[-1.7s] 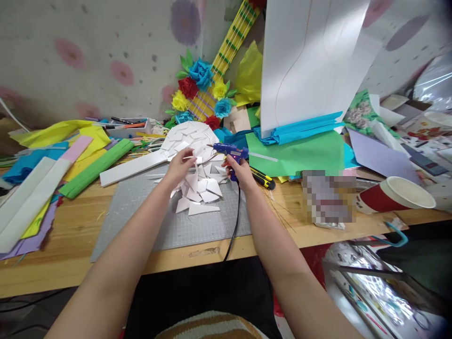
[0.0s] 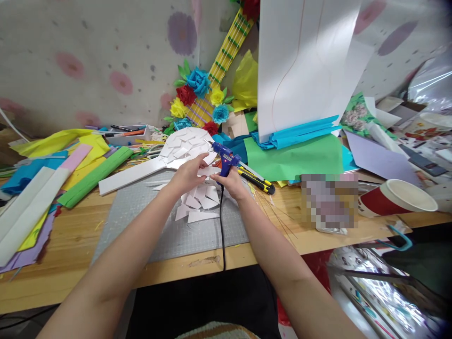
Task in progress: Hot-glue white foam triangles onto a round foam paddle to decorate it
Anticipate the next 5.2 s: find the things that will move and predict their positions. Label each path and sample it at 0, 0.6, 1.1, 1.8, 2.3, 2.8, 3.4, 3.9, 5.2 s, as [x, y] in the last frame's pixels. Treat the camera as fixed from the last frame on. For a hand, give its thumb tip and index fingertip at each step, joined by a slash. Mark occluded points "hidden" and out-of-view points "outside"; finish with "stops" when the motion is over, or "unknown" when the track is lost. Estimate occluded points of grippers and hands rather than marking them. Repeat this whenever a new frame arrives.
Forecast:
blue hot glue gun: [226, 157] [230, 154] [224, 136] [206, 142] [207, 141] [211, 139] [221, 152] [213, 159] [219, 154]
white foam triangle: [209, 159] [206, 159] [193, 154] [189, 155] [190, 155] [190, 154] hidden hidden hidden
white foam triangle: hidden hidden hidden hidden hidden hidden [177, 152] [185, 154] [188, 166]
left hand: [204, 178]/[210, 156] [203, 167]/[194, 148] [192, 162]/[189, 158] [189, 160]/[186, 157] [189, 160]/[186, 155] [189, 160]/[187, 156] [185, 152]/[183, 151] [184, 153]/[187, 152] [188, 164]/[191, 165]
right hand: [209, 175]/[215, 165] [216, 167]/[223, 162] [211, 147]/[220, 140] [198, 154]/[205, 143] [200, 152]/[205, 144] [203, 147]/[209, 141] [214, 154]/[217, 162] [210, 164]/[215, 173] [213, 159]/[218, 167]

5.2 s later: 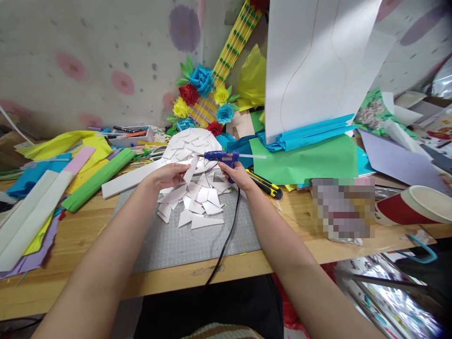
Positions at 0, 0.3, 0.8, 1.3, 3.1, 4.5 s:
blue hot glue gun: [223, 157] [223, 158] [229, 154] [230, 153] [228, 156] [207, 174]
white foam triangle: [191, 170] [190, 169] [193, 153] [194, 153] [192, 157] [192, 157]
left hand: [191, 167]/[194, 168] [189, 165]/[193, 166] [194, 158]/[192, 158] [192, 161]/[190, 154] unknown
right hand: [217, 162]/[223, 170] [218, 163]/[223, 171] [223, 157]/[226, 167] [223, 157]/[225, 167] [222, 159]/[223, 168] [200, 182]/[209, 188]

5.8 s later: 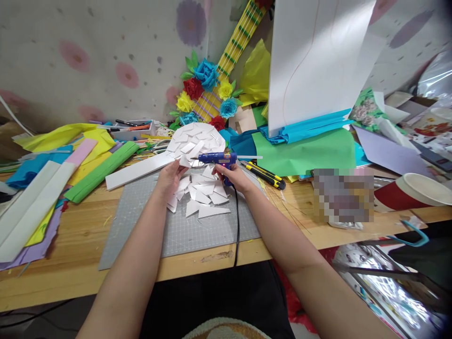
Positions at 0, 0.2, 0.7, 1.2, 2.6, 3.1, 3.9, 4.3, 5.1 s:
blue hot glue gun: [220, 159] [237, 149] [245, 146] [243, 147] [243, 147] [241, 148] [218, 164] stops
white foam triangle: [184, 162] [187, 156] [205, 151] [204, 150] [201, 151] stops
white foam triangle: hidden hidden hidden hidden hidden [208, 171] [184, 167] [187, 170] [192, 170]
left hand: [180, 158]/[185, 159] [195, 156]/[187, 152] [217, 154]/[202, 146] [214, 153]/[198, 142] [198, 153]/[200, 151] [214, 176]/[207, 170] [184, 165]/[183, 166] [186, 168]/[187, 170] [194, 170]/[193, 171]
right hand: [215, 165]/[216, 173] [230, 152]/[228, 161] [240, 146]/[236, 156] [236, 147]/[232, 157] [235, 146]/[233, 155] [233, 148]/[232, 158] [214, 170]/[217, 174] [212, 172]/[214, 173] [211, 171]/[213, 172]

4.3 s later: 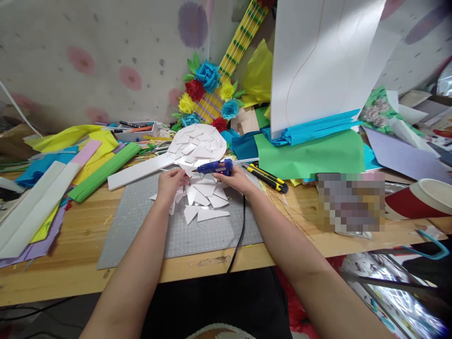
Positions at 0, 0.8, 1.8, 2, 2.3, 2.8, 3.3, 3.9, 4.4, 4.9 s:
blue hot glue gun: [217, 168] [217, 165] [236, 153] [236, 153] [242, 150] stops
white foam triangle: [186, 171] [192, 172] [193, 170] [191, 163] [202, 163] [202, 166] [202, 164] [202, 162] [201, 163] hidden
left hand: [186, 170]/[186, 171] [193, 171]/[193, 172] [189, 168]/[185, 167] [192, 165]/[185, 160] [197, 163]/[195, 160] [200, 172]/[203, 163] [201, 168]/[204, 163] [202, 167]/[203, 156] [188, 152]/[185, 157] [203, 163]/[203, 162]
right hand: [212, 174]/[213, 175] [211, 173]/[213, 173] [229, 156]/[228, 164] [230, 155]/[229, 164] [235, 151]/[232, 161] stops

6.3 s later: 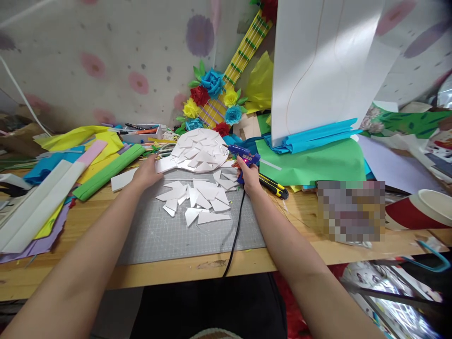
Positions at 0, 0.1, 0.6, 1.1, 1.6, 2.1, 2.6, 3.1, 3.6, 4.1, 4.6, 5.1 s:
blue hot glue gun: [244, 155] [245, 156] [243, 157] [238, 159] [225, 167] [214, 179] [214, 178] [218, 173] [223, 168] [230, 164] stops
round white foam paddle: [194, 153] [192, 152] [175, 157] stops
long white foam triangle: hidden hidden hidden [182, 178] [176, 179] [183, 190] [183, 190] [184, 193] [184, 193] [174, 190] [156, 162] [164, 161]
left hand: [161, 175]/[159, 156] [158, 176]/[155, 157] [150, 185]/[145, 170] [186, 180]/[187, 181] [178, 171]/[176, 174] [187, 177]/[186, 179] [190, 179]/[188, 180] [192, 184]/[189, 185] [193, 189]/[188, 189] [182, 180]/[179, 180] [159, 157]/[158, 156] [166, 157]/[165, 157]
right hand: [237, 156]/[236, 165] [237, 156]/[236, 165] [235, 158]/[233, 167] [230, 161]/[229, 171] [218, 172]/[222, 177] [209, 188]/[216, 189] [209, 186]/[217, 188] [212, 180]/[219, 183] [216, 174]/[224, 180] [223, 167]/[228, 176] stops

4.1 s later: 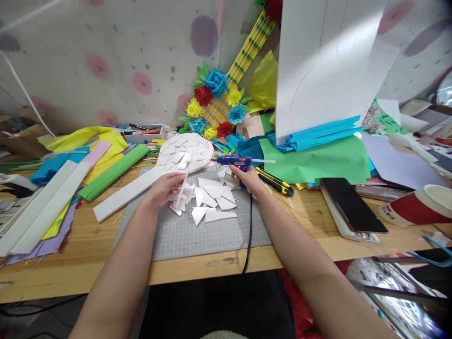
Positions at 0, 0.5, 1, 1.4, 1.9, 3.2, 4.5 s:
blue hot glue gun: [235, 162] [236, 161] [236, 159] [236, 160] [236, 160] [238, 159] [220, 177]
long white foam triangle: [182, 188] [161, 161] [168, 160] [169, 161] [170, 162] [165, 160] [165, 160]
white foam triangle: hidden hidden hidden hidden hidden [189, 191] [192, 177]
left hand: [189, 178]/[185, 179] [164, 157]/[163, 156] [170, 157]/[169, 156] [171, 156]/[170, 155] [173, 155]/[171, 155] [188, 191]/[186, 184] [190, 172]/[194, 174]
right hand: [229, 165]/[233, 175] [229, 163]/[232, 173] [230, 162]/[232, 173] [229, 162]/[232, 171] [229, 163]/[232, 170] [231, 161]/[233, 173] [216, 184]/[219, 183]

